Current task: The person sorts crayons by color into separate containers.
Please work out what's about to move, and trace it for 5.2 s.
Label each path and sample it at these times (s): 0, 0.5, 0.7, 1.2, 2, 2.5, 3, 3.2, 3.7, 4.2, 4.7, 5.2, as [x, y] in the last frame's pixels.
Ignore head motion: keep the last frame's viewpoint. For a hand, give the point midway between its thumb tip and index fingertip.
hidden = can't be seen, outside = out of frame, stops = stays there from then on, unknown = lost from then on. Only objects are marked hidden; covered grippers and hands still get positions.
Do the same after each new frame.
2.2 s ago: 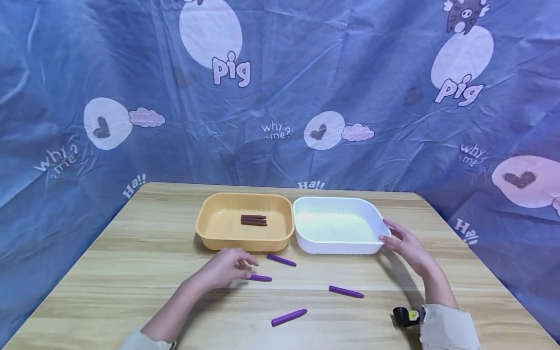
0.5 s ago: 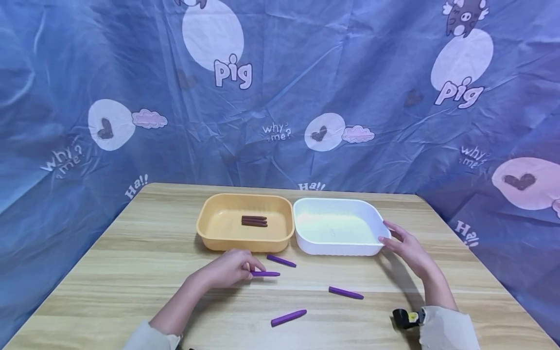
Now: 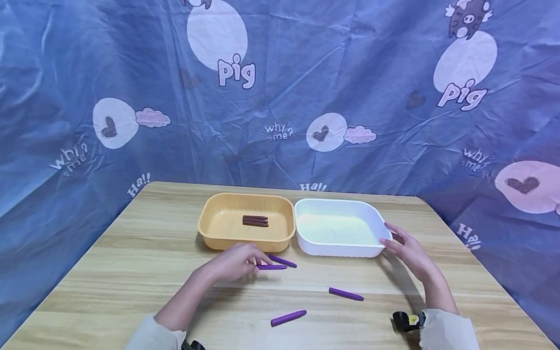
purple crayon: [272, 267] [289, 254] [294, 244] [309, 220] [328, 204] [328, 213] [328, 223] [326, 224] stops
left hand: [268, 270] [285, 256] [292, 247] [307, 223] [327, 206] [326, 213] [328, 223] [328, 224] [329, 226] [330, 219] [328, 239] [309, 285]

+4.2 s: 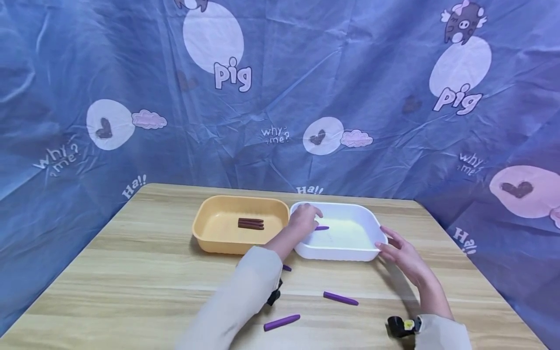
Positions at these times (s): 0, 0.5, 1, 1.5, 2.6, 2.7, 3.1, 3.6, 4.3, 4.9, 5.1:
purple crayon: [282, 322] [282, 322] [282, 322] [284, 322] [296, 285] [296, 284] [295, 286] [294, 286] [306, 272] [321, 243] [325, 233]
left hand: [326, 222] [322, 242] [303, 289] [288, 324] [298, 290] [300, 288] [296, 291] [293, 290] [305, 275] [320, 245] [324, 235]

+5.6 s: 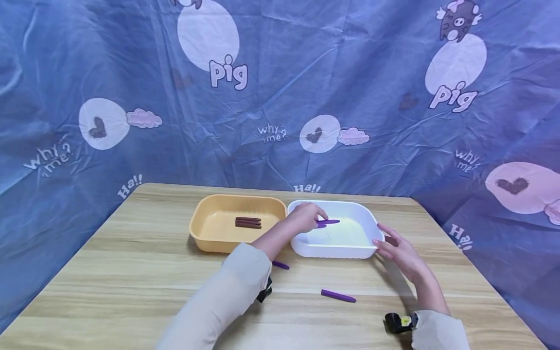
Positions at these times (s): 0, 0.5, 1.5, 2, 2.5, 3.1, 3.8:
purple crayon: [327, 222] [325, 226] [320, 232] stops
left hand: [328, 223] [325, 226] [322, 228] [335, 236] [343, 269] [343, 290] [338, 299]

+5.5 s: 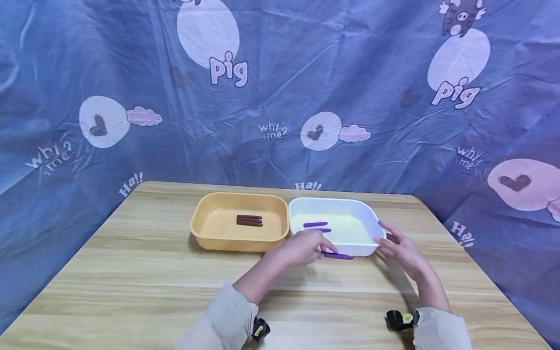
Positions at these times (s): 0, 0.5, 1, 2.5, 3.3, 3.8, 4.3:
purple crayon: [337, 256] [339, 229] [330, 215] [322, 226] stops
left hand: [336, 257] [338, 231] [331, 217] [323, 227] [322, 226] [301, 247] [282, 263]

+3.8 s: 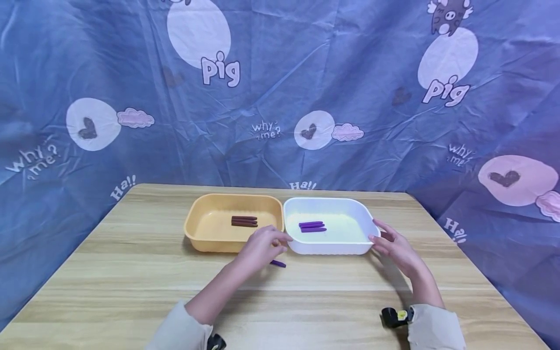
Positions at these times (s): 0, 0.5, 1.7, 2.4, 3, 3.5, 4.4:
purple crayon: [277, 262] [269, 260] [267, 263] [269, 265] [268, 267] [271, 268] [291, 247]
left hand: [295, 246] [276, 262] [269, 270] [270, 269] [270, 270] [270, 271] [292, 253]

